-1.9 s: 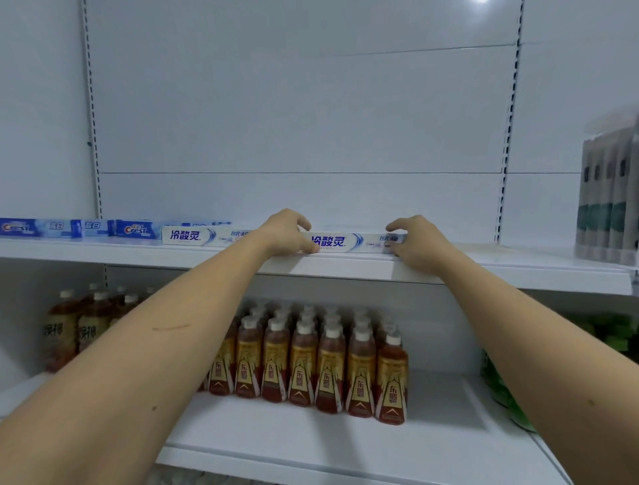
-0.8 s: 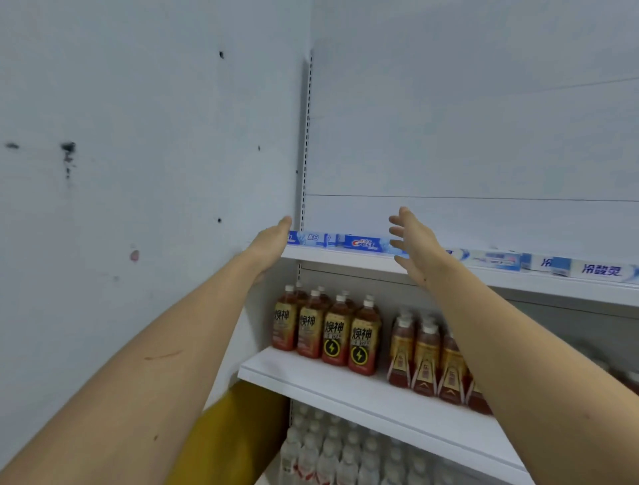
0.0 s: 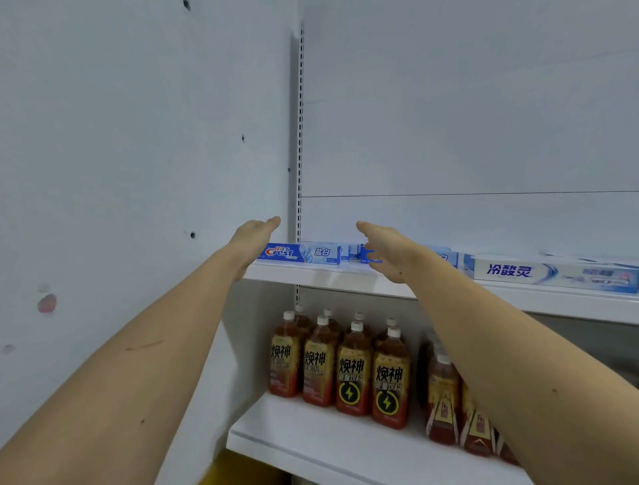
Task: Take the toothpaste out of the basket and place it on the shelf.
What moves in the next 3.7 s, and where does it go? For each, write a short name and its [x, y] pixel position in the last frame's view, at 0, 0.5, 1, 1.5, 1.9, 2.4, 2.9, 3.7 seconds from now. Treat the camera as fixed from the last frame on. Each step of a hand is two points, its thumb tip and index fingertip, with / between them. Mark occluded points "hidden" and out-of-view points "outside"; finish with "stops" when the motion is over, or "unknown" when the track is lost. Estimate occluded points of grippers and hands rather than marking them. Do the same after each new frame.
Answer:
blue Crest toothpaste box: [298, 253] [300, 255] [315, 252] [321, 257] stops
blue Crest toothpaste box: [424, 257] [424, 257] [424, 257] [424, 257] [424, 257] [424, 257] [424, 257] [392, 253]
left hand: [280, 220]/[270, 228] [280, 260]/[281, 233] [295, 258]/[300, 248] [306, 220]/[298, 239] [307, 221]/[301, 245] [303, 221]/[296, 239] [378, 244]/[379, 230] [369, 242]/[368, 226]
right hand: [357, 226]/[363, 236] [315, 258]/[341, 241] [327, 256]/[345, 250] [350, 220]/[362, 228] [353, 228]/[361, 237] [353, 216]/[348, 220] [422, 259]/[430, 242] [415, 252]/[433, 246]

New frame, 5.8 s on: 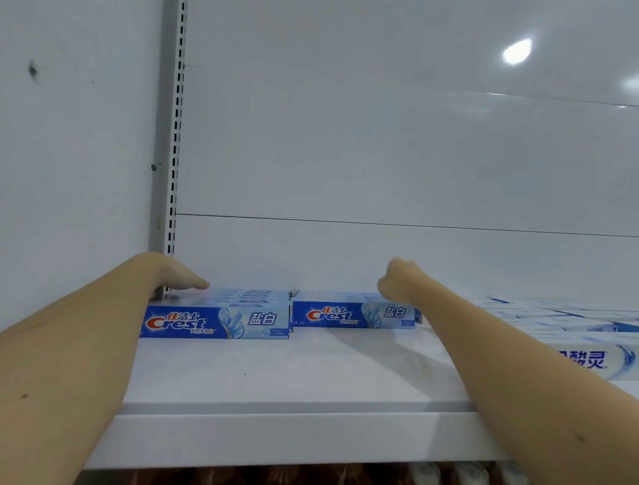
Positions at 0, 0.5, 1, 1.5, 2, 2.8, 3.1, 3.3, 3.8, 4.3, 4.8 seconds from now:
white Lengsuanling toothpaste box: [601, 358] [601, 358] [601, 358] [601, 358] [601, 358] [601, 358] [601, 358] [601, 358] [601, 358] [601, 358] [635, 354]
blue Crest toothpaste box: [213, 321] [227, 320] [303, 322] [369, 322] [352, 319] [352, 319] [353, 318] [352, 320] [364, 319] stops
blue Crest toothpaste box: [353, 314] [395, 314] [395, 314] hidden hidden hidden hidden hidden hidden hidden hidden
left hand: [213, 291]/[175, 293] [259, 302]/[232, 290] [291, 293]/[275, 273] [298, 310]/[276, 306] [310, 318]/[294, 290] [333, 331]/[322, 292] [329, 331]/[319, 292] [328, 331]/[318, 291] [415, 292]/[380, 261] outside/[548, 308] [577, 358]/[508, 312]
right hand: [384, 278]/[389, 283] [275, 322]/[267, 305] [340, 325]/[342, 304] [387, 326]/[378, 308] [371, 272]/[377, 272] [393, 292]/[399, 298] [382, 287]/[397, 302] [381, 288]/[395, 303] [457, 236]/[449, 255] outside/[586, 306] [606, 351]/[553, 314]

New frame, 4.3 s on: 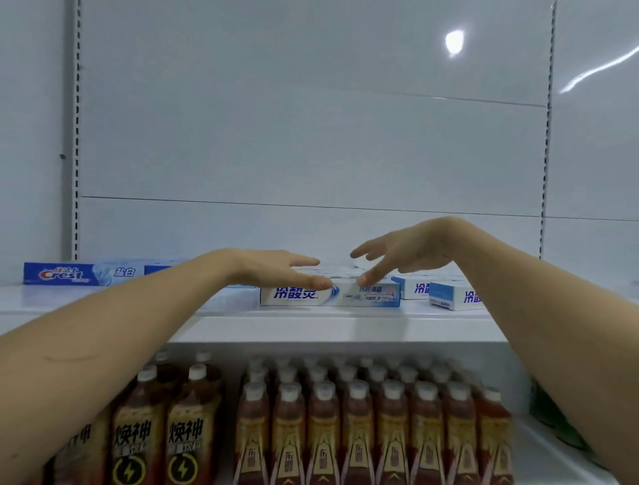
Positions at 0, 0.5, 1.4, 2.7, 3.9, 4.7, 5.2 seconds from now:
white Lengsuanling toothpaste box: [329, 293] [324, 288] [315, 288] [318, 292] [310, 289] [305, 286] [318, 284]
left hand: [333, 287]/[321, 264] [325, 296]/[316, 270] [282, 243]/[257, 274] [278, 248]/[249, 269] [314, 296]/[312, 270] [320, 294]/[311, 262] [487, 299]/[446, 259]
right hand: [361, 287]/[353, 262] [368, 295]/[354, 271] [349, 248]/[350, 253] [336, 260]/[346, 268] [350, 258]/[358, 271] [348, 239]/[352, 251] [486, 235]/[481, 247]

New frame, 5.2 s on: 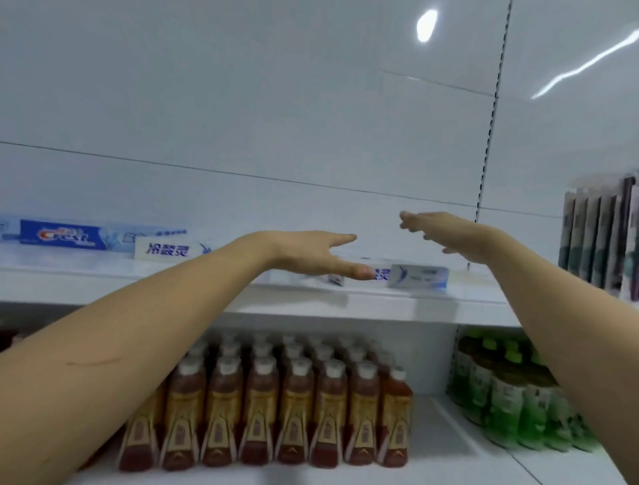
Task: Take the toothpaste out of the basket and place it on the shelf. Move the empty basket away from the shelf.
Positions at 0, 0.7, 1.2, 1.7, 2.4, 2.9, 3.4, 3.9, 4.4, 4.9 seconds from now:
white Lengsuanling toothpaste box: [394, 275] [366, 269] [344, 264] [333, 266] [333, 267] [342, 264] [342, 264] hidden hidden hidden
left hand: [374, 278]/[356, 238] [338, 248]/[311, 232] [297, 231]/[257, 247] [281, 226]/[238, 245] [282, 228]/[244, 247] [279, 195]/[249, 209] [206, 202]/[183, 222] outside outside outside
right hand: [397, 216]/[399, 230] [386, 243]/[390, 255] [361, 253]/[367, 261] [363, 234]/[373, 242] [343, 238]/[359, 250] [320, 202]/[329, 210] [235, 204]/[226, 197] outside outside outside

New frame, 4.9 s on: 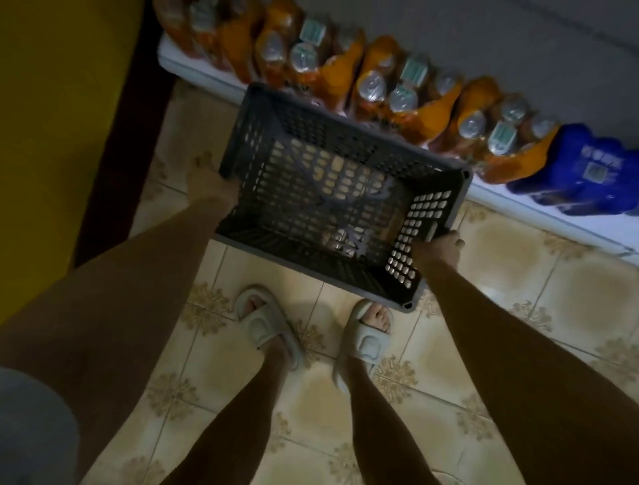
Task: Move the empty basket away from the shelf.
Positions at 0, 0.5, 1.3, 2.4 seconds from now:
dark gray plastic basket: [334, 200] [318, 206] [175, 459] outside
left hand: [239, 174]/[210, 157] [218, 191]/[216, 190] outside outside
right hand: [415, 238]/[440, 236] [428, 227]/[430, 226] [215, 324]/[218, 305] outside

